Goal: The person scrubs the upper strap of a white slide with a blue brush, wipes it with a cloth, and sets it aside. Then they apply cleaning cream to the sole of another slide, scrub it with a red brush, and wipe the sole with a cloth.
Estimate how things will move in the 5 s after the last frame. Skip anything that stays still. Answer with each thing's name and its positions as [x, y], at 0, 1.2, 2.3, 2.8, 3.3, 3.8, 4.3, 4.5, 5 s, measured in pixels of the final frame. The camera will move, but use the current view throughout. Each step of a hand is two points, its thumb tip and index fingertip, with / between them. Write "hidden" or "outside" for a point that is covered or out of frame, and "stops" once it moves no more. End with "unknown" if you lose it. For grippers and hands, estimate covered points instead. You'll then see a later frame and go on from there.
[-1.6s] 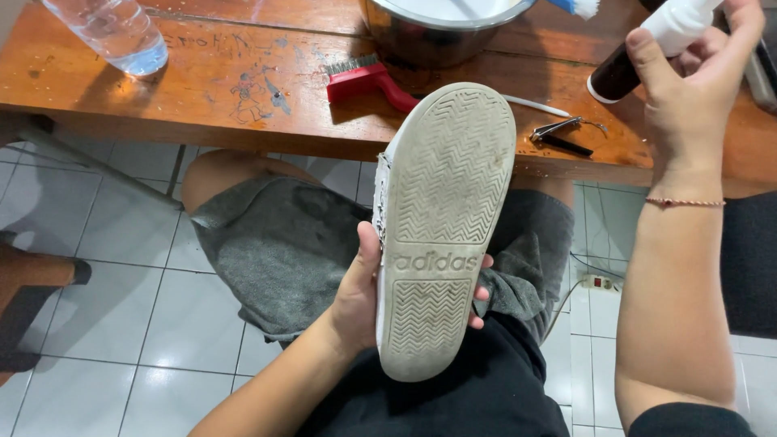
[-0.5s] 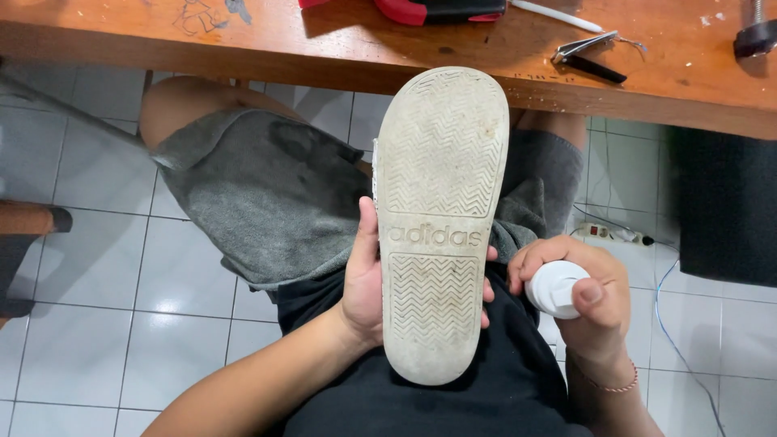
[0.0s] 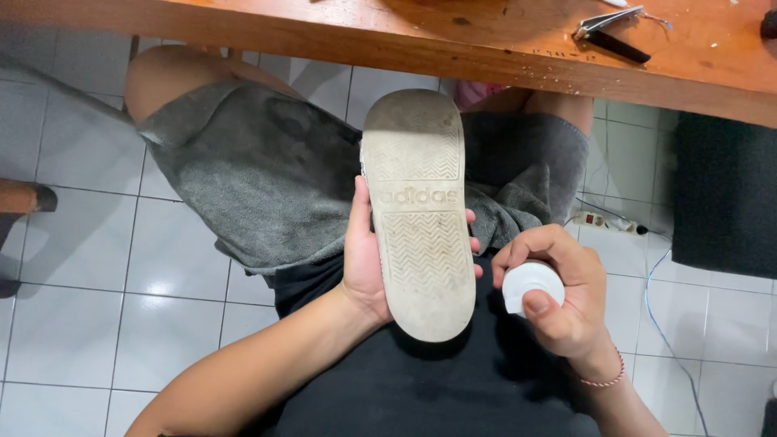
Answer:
white Adidas slide: [418, 216] [459, 228] [467, 231] [449, 228] [425, 219] [423, 217] stops
dark bottle with white pump: [532, 289] [574, 156] [671, 110] outside outside stops
left hand: [359, 176]/[463, 194] [406, 175]/[502, 226] [410, 176]/[514, 233] [390, 177]/[498, 221] [364, 178]/[472, 203] [364, 181]/[470, 214] [361, 178]/[469, 220] [360, 177]/[468, 211] [363, 174]/[470, 229]
right hand: [526, 293]/[513, 265] [569, 115]/[591, 124] [757, 36]/[697, 55] outside outside outside outside outside outside

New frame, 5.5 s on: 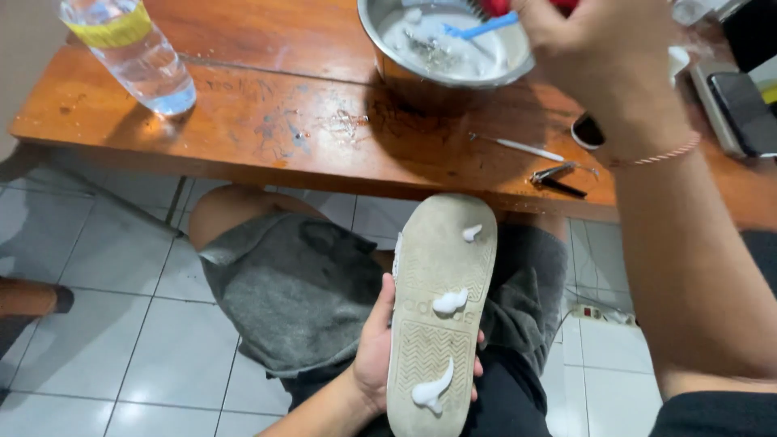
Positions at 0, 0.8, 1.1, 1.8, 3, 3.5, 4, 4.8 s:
white Adidas slide: [439, 316] [459, 313] [459, 312] [460, 315] [463, 320] [452, 308] [461, 321] [460, 323]
red brush with black grip: [516, 5] [484, 365] [500, 347] [497, 332] [480, 271] [448, 368] [483, 264] [479, 324]
left hand: [386, 272]/[481, 308] [420, 269]/[490, 283] [416, 269]/[491, 289] [418, 271]/[485, 292] [435, 271]/[499, 314] [436, 273]/[483, 282] [433, 271]/[498, 318] [427, 275]/[491, 296]
right hand: [519, 27]/[520, 35] [484, 332]/[493, 333] [495, 320]/[508, 326] [493, 312]/[506, 316] [461, 271]/[482, 286] [440, 332]/[462, 336] [464, 262]/[487, 271] [471, 303]/[491, 311]

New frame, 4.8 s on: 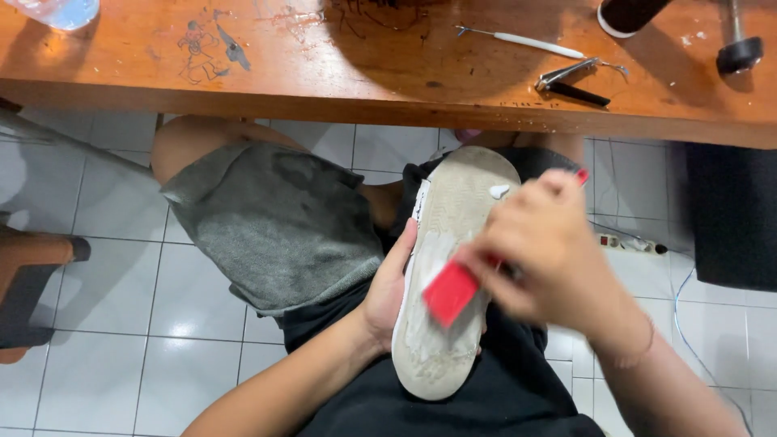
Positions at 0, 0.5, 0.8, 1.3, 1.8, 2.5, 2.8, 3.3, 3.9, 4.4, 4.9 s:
white Adidas slide: [452, 269] [442, 258] [442, 254] [450, 269] [443, 266] [444, 267] [443, 261] [442, 261] [462, 269] stops
red brush with black grip: [467, 274] [433, 321] [424, 354] [469, 217] [467, 281] [502, 250] [536, 196] [469, 291] [566, 157] [488, 241] [584, 159]
left hand: [415, 218]/[489, 239] [420, 219]/[487, 245] [419, 218]/[481, 229] [418, 214]/[492, 243] [403, 217]/[482, 242] [399, 216]/[488, 243] [398, 213]/[487, 263] [399, 215]/[479, 238] [420, 220]/[504, 278] [426, 223]/[506, 274] [415, 219]/[504, 279]
right hand: [457, 251]/[482, 259] [424, 274]/[452, 280] [419, 300]/[437, 307] [453, 202]/[475, 211] [462, 251]/[481, 258] [497, 235]/[503, 247] [519, 195]/[527, 206] [472, 255]/[483, 261] [540, 151]/[552, 168] [491, 203]/[504, 214] [553, 156]/[569, 173]

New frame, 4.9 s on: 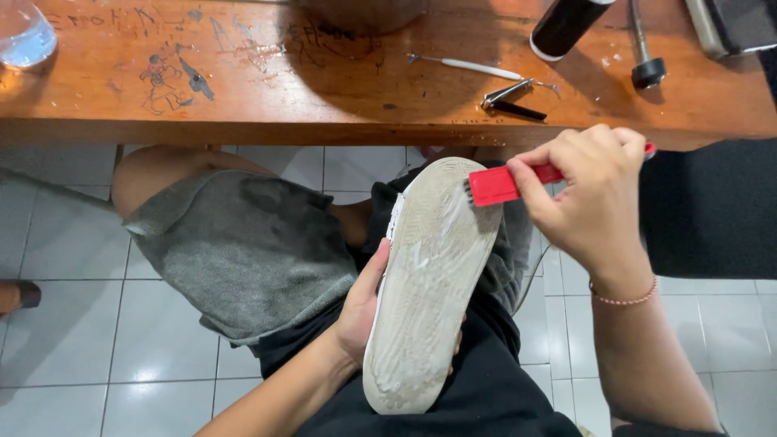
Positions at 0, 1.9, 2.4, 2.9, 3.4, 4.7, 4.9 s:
white Adidas slide: [429, 285] [413, 279] [432, 288] [437, 291] [426, 303] [432, 295] [436, 292]
red brush with black grip: [527, 177] hidden [487, 197] [475, 169] [424, 275] [440, 287] [488, 196]
left hand: [383, 241]/[469, 291] [363, 240]/[455, 291] [385, 248]/[476, 302] [395, 250]/[474, 295] stops

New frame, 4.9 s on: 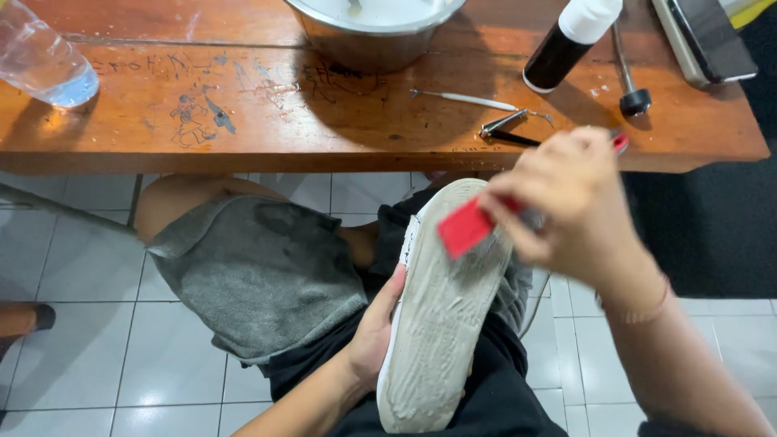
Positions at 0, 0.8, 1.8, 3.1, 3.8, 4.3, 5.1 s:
white Adidas slide: [442, 306] [434, 297] [430, 289] [436, 296] [420, 296] [424, 290] [430, 286]
red brush with black grip: [488, 212] [430, 308] [455, 309] [499, 273] [466, 276] [478, 268] [480, 285]
left hand: [402, 265]/[475, 297] [397, 262]/[465, 277] [384, 252]/[464, 275] [387, 261]/[475, 303] [382, 254]/[461, 293] [381, 250]/[462, 278] [385, 250]/[451, 261]
right hand: [475, 206]/[486, 204] [430, 273]/[443, 275] [451, 288]/[463, 288] [487, 259]/[499, 259] [453, 261]/[466, 258] [460, 251]/[477, 251] [466, 283]/[473, 290]

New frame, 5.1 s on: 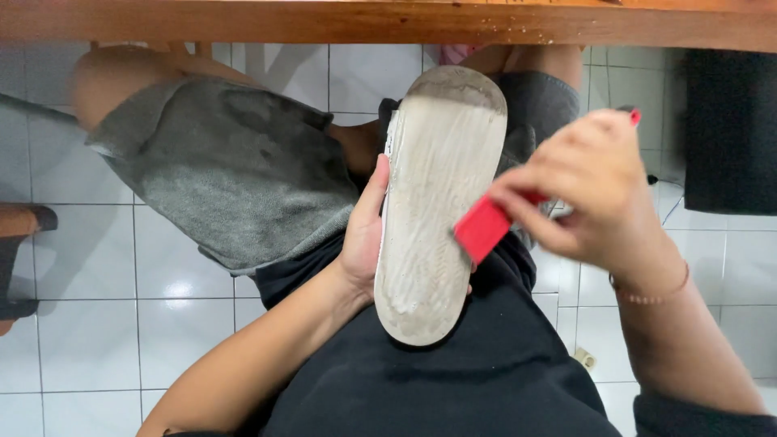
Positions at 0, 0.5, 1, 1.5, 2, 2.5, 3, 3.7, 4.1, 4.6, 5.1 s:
red brush with black grip: [501, 210] [467, 281] [491, 184] [404, 302] [430, 210] [451, 297] [411, 267] [405, 306] [428, 314] [435, 215] [440, 329]
left hand: [383, 160]/[466, 176] [382, 161]/[462, 169] [394, 160]/[482, 188] [409, 162]/[476, 176] [404, 155]/[469, 180] [387, 151]/[461, 164] [396, 156]/[468, 167] [393, 154]/[462, 162] [388, 156]/[464, 169] [397, 155]/[460, 162] [383, 155]/[458, 170]
right hand: [484, 207]/[492, 215] [466, 237]/[474, 239] [464, 185]/[480, 188] [393, 266]/[410, 260] [405, 200]/[416, 204] [431, 265]/[444, 259] [408, 229]/[427, 233] [398, 256]/[414, 256] [404, 271]/[421, 265] [415, 199]/[433, 204] [433, 285]/[440, 280]

